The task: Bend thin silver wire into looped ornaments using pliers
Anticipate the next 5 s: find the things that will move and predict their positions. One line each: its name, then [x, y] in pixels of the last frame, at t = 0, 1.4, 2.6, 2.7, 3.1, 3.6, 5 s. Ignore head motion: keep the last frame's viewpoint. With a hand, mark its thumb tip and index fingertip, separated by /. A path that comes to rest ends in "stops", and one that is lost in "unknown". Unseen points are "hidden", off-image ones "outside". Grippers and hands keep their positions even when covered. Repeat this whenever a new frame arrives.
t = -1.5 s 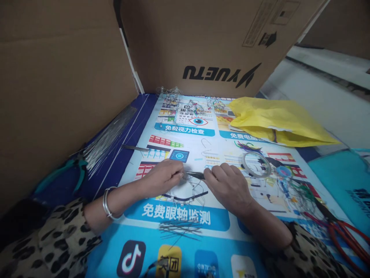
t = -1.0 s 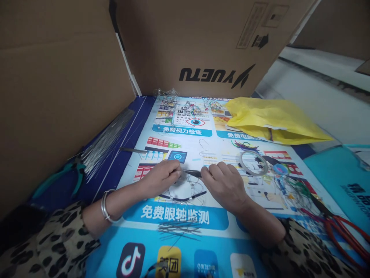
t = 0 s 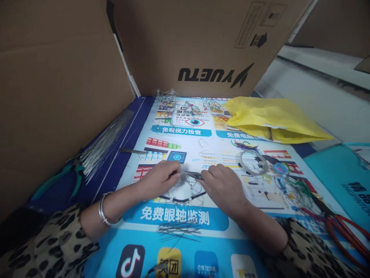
needle-nose pliers: [198, 176] [195, 178] [192, 178] [192, 178] [191, 178] [192, 179] [204, 171]
left hand: [179, 173]/[177, 179] [175, 175]/[183, 180] [172, 175]/[180, 182] [174, 174]/[181, 182] [176, 177]/[181, 183] [179, 178]/[181, 181] [173, 176]/[176, 181]
right hand: [199, 178]/[206, 180] [204, 178]/[204, 180] [201, 176]/[201, 178] [201, 176]/[201, 177] [201, 176]/[201, 177] [201, 177]/[200, 179] [208, 173]/[209, 174]

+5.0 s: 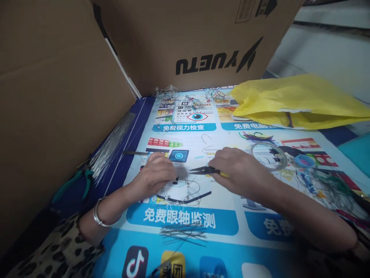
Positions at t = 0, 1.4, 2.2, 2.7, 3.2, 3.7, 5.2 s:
needle-nose pliers: [207, 170] [187, 178] stops
right hand: [211, 172]/[213, 173] [197, 174]/[197, 176] [198, 177]/[198, 179] [198, 175]/[198, 177] [199, 176]/[197, 176] [199, 175]/[199, 176] [201, 174]/[201, 179]

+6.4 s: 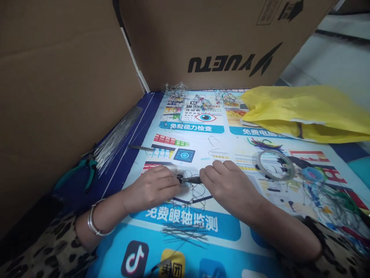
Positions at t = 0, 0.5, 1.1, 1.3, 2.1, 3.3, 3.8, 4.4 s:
needle-nose pliers: [196, 180] [196, 180] [198, 177] [212, 175] [193, 217] [197, 212] [194, 208] [195, 207]
looped silver wire ornament: [188, 190] [188, 190] [190, 189] [190, 187] [194, 187] [195, 184] stops
left hand: [177, 191]/[185, 190] [177, 191]/[184, 190] [179, 188]/[183, 189] [180, 186]/[181, 188] [186, 182]/[189, 183] [186, 181]/[183, 186] [186, 178]/[180, 184] [185, 180]/[181, 183]
right hand: [207, 177]/[206, 178] [207, 178]/[206, 179] [208, 175]/[208, 177] [223, 175]/[218, 174] [195, 221]/[189, 204] [204, 213]/[201, 206] [201, 210]/[197, 201] [202, 206]/[200, 199]

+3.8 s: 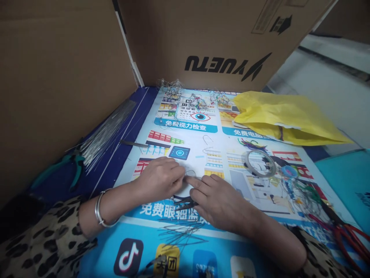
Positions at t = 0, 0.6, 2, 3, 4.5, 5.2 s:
needle-nose pliers: [188, 203] [190, 202] [198, 176] [199, 178] [194, 174] [193, 174]
looped silver wire ornament: [188, 178] [189, 180] [189, 185] stops
right hand: [195, 205]/[191, 196] [196, 202]/[194, 195] [211, 178]/[208, 181] [215, 179]/[209, 182] [203, 173]/[202, 173] [202, 173]/[201, 174]

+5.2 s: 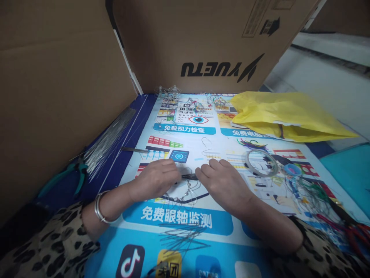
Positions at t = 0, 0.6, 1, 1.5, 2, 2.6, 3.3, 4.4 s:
needle-nose pliers: [193, 177] [193, 176] [199, 175] [195, 178] [194, 178] [194, 178] [226, 153] [201, 146]
looped silver wire ornament: [187, 188] [187, 188] [187, 186] [188, 187] [188, 187] [187, 188] [186, 176] [186, 176]
left hand: [178, 178]/[180, 182] [179, 180]/[180, 184] [179, 177]/[181, 180] [179, 181]/[182, 184] [179, 181]/[180, 185] [178, 181]/[180, 186] [176, 162]/[180, 164] [181, 166]/[182, 163]
right hand: [202, 176]/[201, 176] [202, 175]/[201, 175] [209, 174]/[208, 177] [205, 176]/[205, 179] [205, 176]/[204, 179] [205, 177]/[205, 181] [226, 155]/[225, 155] [208, 147]/[208, 149]

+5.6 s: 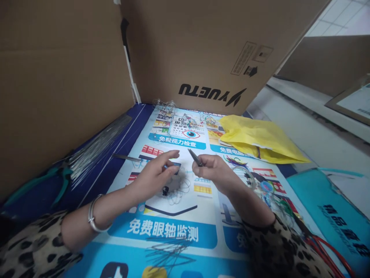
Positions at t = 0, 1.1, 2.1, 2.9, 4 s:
needle-nose pliers: [197, 160] [199, 176] [193, 170] [191, 175] [190, 179]
bent silver wire piece: [186, 161] [172, 159] [172, 169] [175, 174] [177, 172]
left hand: [176, 167]/[180, 153] [168, 155]/[170, 155] [174, 161]/[169, 164] [178, 165]/[168, 167] [176, 167]/[177, 173]
right hand: [196, 169]/[197, 170] [206, 179]/[203, 178] [193, 172]/[191, 165] [197, 174]/[192, 168] [187, 184]/[185, 181]

